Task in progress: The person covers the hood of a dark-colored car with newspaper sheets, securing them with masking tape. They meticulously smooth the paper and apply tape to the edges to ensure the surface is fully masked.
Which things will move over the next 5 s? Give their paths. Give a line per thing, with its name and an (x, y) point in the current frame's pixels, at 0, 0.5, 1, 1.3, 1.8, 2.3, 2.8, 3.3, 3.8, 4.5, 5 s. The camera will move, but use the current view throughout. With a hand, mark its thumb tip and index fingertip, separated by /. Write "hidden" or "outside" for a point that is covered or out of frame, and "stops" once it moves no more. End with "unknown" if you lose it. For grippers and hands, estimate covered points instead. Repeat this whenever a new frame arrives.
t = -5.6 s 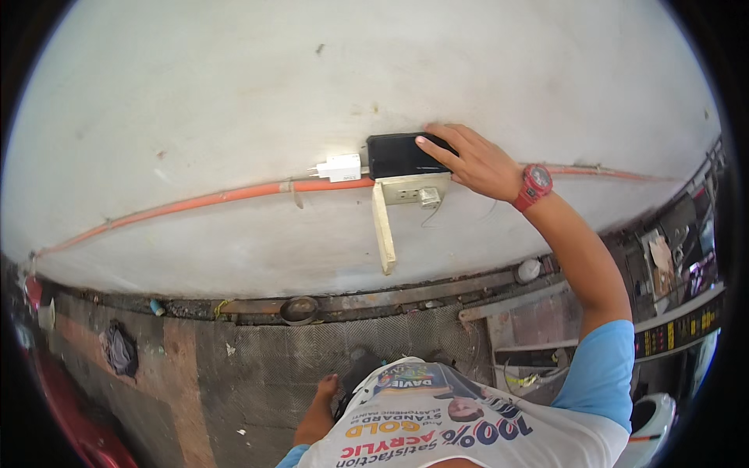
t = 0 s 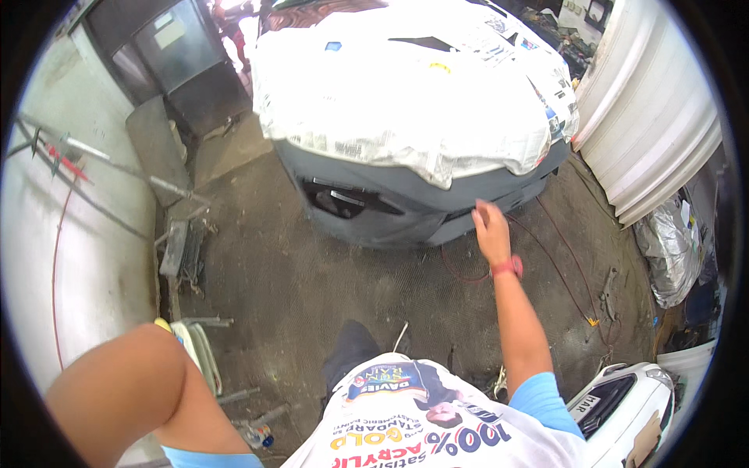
roll of masking tape: (440, 67) (447, 69) (501, 32) (479, 42) (493, 11) hidden hidden hidden hidden hidden hidden
newspaper sheet with world and sports pages: (491, 47) (491, 47) (491, 47) (472, 41) outside (474, 11) (552, 27) (543, 26) (449, 96) (290, 216) (290, 212)
folded newspaper business section: hidden hidden hidden hidden (440, 46) (429, 61) (402, 22) (383, 32) stops
right hand: (479, 217)/(482, 208) (436, 83)/(440, 70) (480, 28)/(488, 27) (458, 57)/(465, 54) (470, 16)/(473, 19) (484, 13)/(493, 16) (610, 19)/(610, 9) outside (516, 9)/outside (340, 169)/(340, 176) (363, 190)/(368, 188)

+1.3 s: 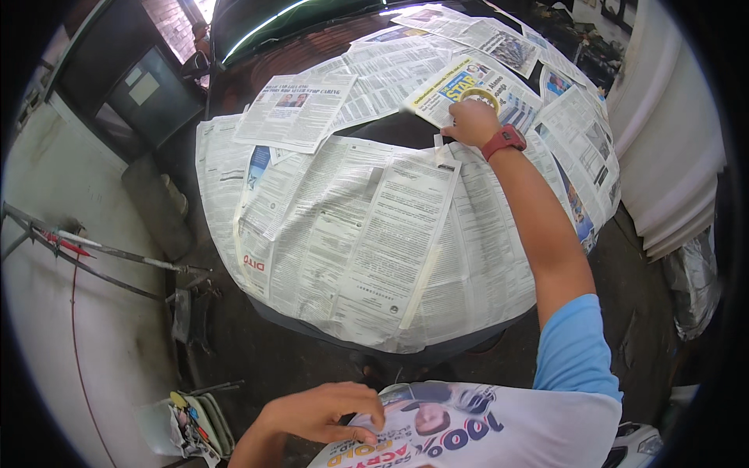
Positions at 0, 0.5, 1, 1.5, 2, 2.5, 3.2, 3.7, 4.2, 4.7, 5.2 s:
roll of masking tape: (479, 104) (500, 59) hidden hidden hidden hidden hidden hidden (236, 407) hidden hidden
newspaper sheet with world and sports pages: (468, 96) (443, 37) (464, 70) (618, 101) (630, 190) (367, 358) (242, 383) (238, 384) (221, 383) (324, 369) (504, 402)
folded newspaper business section: hidden (415, 119) (401, 146) (356, 83) (334, 99) (334, 99) (334, 99) (334, 99) (334, 99) (334, 99) hidden
newspaper sheet with nation page: hidden hidden hidden hidden hidden hidden hidden hidden hidden (208, 370) (252, 217)
left hand: (373, 433)/(383, 416) (404, 130)/(422, 144) (403, 142)/(400, 146) (362, 95)/(346, 92) (470, 138)/(424, 99) (269, 311)/(284, 283) (226, 400)/(232, 391) (201, 411)/(181, 402) (231, 415)/(227, 398) (188, 383)/(193, 374) (177, 210)/(188, 199)
right hand: (446, 131)/(458, 121) (456, 76)/(463, 78) (482, 77)/(500, 75) unknown

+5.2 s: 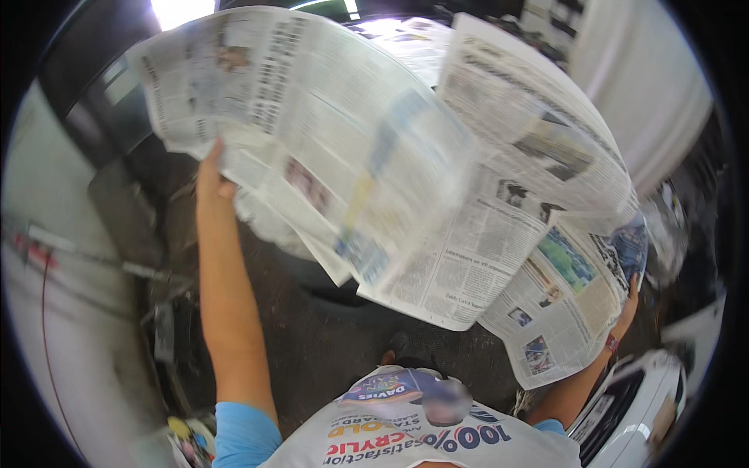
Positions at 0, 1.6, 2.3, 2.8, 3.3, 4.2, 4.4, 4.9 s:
roll of masking tape: hidden hidden hidden hidden hidden (213, 260) (204, 269) (173, 272)
newspaper sheet with world and sports pages: (562, 269) (445, 387) (365, 334) (251, 283) (203, 261) (153, 252) (165, 251) (167, 244)
newspaper sheet with nation page: (310, 146) hidden hidden hidden hidden (256, 78) stops
left hand: (219, 136)/(226, 132) (286, 310)/(318, 311) (202, 407)/(210, 421) (178, 379)/(184, 366) (142, 234)/(160, 218) (149, 220)/(155, 209) (169, 252)/(170, 232) (166, 263)/(167, 247)
right hand: (632, 271)/(608, 264) (598, 385)/(603, 385) (439, 341)/(460, 360) (271, 314)/(282, 295) (341, 251)/(350, 254) (224, 275)/(228, 257) (223, 280)/(225, 258) (181, 286)/(189, 278)

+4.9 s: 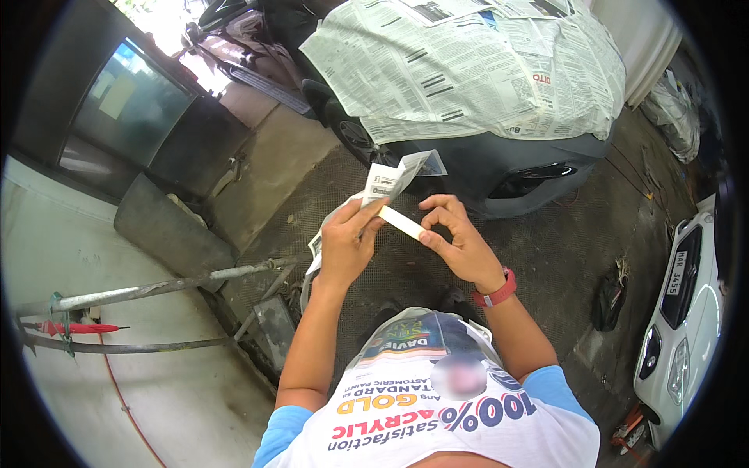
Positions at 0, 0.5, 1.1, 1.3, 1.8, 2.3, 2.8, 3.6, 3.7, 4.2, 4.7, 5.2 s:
roll of masking tape: (401, 222) (385, 221) (356, 238) (341, 242) (346, 234) (282, 227) (356, 234) (407, 248) (406, 247) (370, 241) (417, 205) (406, 191)
newspaper sheet with world and sports pages: (380, 193) (349, 201) (319, 205) (316, 220) (308, 222) (283, 270) (295, 295) (301, 301) (300, 301) (323, 294) (334, 284) (329, 272)
left hand: (382, 218)/(385, 196) (375, 231)/(368, 218) (318, 238)/(314, 224) (323, 245)/(318, 237) (292, 251)/(288, 235) (260, 247)/(258, 227) (238, 260)/(249, 258) (212, 263)/(228, 274) (211, 263)/(225, 270) (331, 266)/(324, 244) (317, 271)/(317, 264) (307, 268)/(306, 261)
right hand: (422, 232)/(423, 221) (388, 241)/(391, 237) (358, 251)/(356, 227) (341, 257)/(338, 229) (340, 237)/(346, 236) (258, 241)/(279, 230) (357, 252)/(344, 225) (397, 251)/(398, 255) (395, 250)/(400, 255) (351, 261)/(355, 255) (404, 225)/(384, 190) (386, 210)/(395, 203)

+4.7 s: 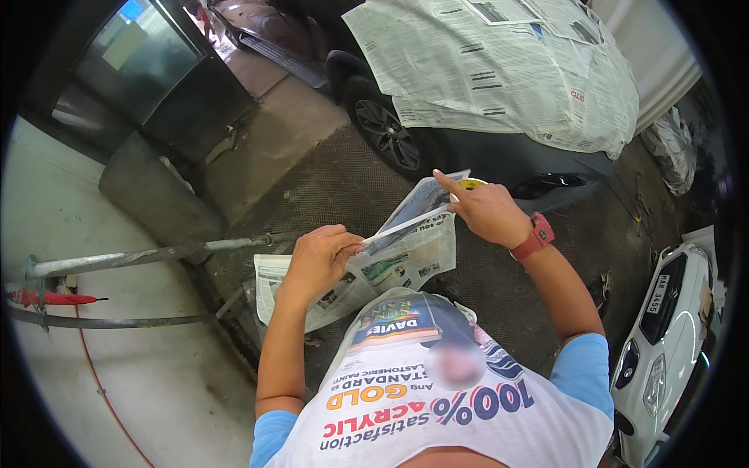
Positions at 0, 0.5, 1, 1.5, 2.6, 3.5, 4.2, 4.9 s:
roll of masking tape: (468, 190) (462, 174) (428, 165) (428, 150) (459, 201) (494, 232) (504, 226) (478, 184)
newspaper sheet with world and sports pages: (374, 263) (373, 249) (368, 244) (371, 233) (426, 182) (429, 166) (431, 170) (421, 161)
left hand: (358, 248)/(358, 240) (348, 243)/(348, 235) (360, 217)/(344, 186) (374, 210)/(370, 202) (392, 226)/(401, 195) (393, 129)/(396, 126) (415, 130)/(415, 126) (441, 128)/(439, 122)
right hand: (451, 207)/(437, 170) (439, 190)/(448, 184) (408, 197)/(407, 191) (412, 182)/(407, 171) (434, 214)/(440, 214) (473, 222)/(486, 219) (483, 204)/(496, 202) (460, 170)/(462, 172)

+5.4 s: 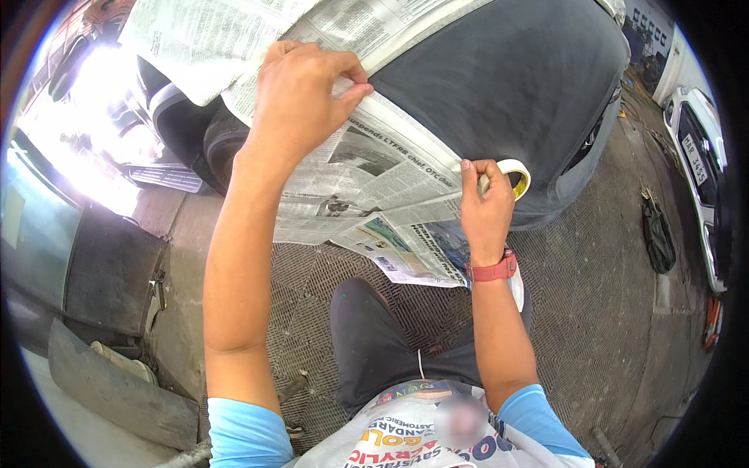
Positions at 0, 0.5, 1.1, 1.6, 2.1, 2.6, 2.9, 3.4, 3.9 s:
roll of masking tape: (507, 180) (507, 180) (506, 181) (506, 181) (512, 197) (521, 219) (513, 210) stops
newspaper sheet with world and sports pages: (374, 197) (377, 199) (385, 194) (390, 196) (389, 198) (400, 200) stops
left hand: (366, 87)/(353, 78) (360, 89)/(349, 73) (364, 129)/(377, 102) (368, 133)/(382, 106) (400, 159)/(414, 131) (399, 152)/(408, 129) (403, 152)/(411, 130) (412, 161)/(425, 141) (412, 163)/(425, 141)
right hand: (465, 164)/(469, 173) (465, 165)/(468, 173) (461, 167)/(465, 174) (460, 166)/(468, 177) (463, 187)/(471, 194) (483, 215)/(483, 217) (475, 200)/(477, 205) stops

